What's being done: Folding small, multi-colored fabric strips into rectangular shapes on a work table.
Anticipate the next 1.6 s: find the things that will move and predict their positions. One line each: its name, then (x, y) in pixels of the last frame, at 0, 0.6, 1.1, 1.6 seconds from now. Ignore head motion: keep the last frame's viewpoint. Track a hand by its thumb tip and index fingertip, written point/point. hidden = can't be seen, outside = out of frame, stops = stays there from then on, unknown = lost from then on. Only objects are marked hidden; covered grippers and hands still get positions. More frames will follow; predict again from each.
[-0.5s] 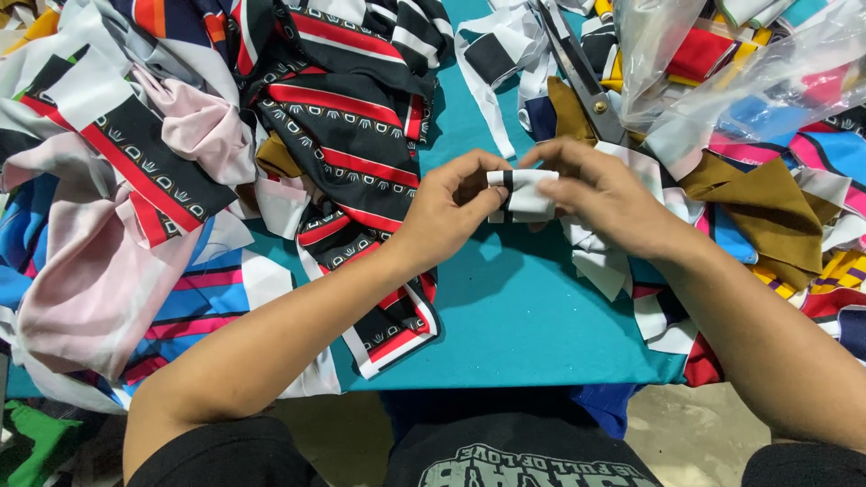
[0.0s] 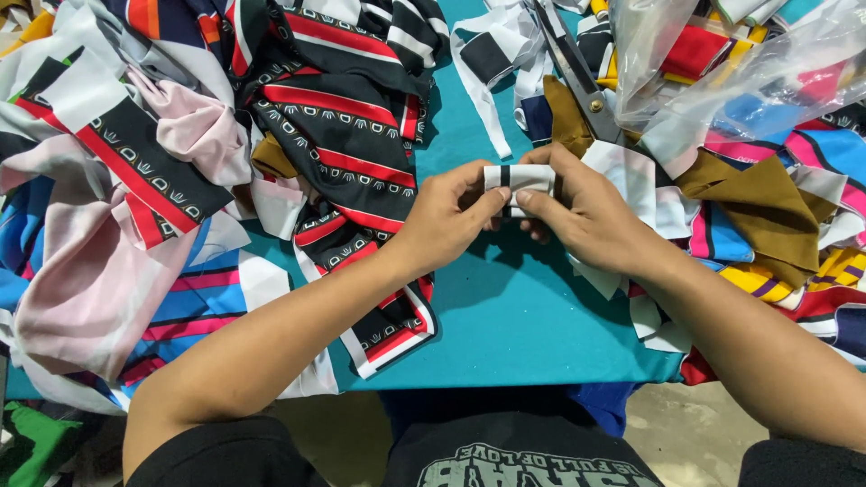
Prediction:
white fabric strip with black stripe: (520, 185) (522, 173) (542, 181) (720, 149)
left hand: (502, 192)/(517, 193) (502, 178)/(519, 160) (534, 193)/(541, 166) (612, 154)/(618, 108)
right hand: (523, 194)/(513, 171) (541, 175)/(516, 154) (562, 193)/(537, 154) (740, 164)/(738, 119)

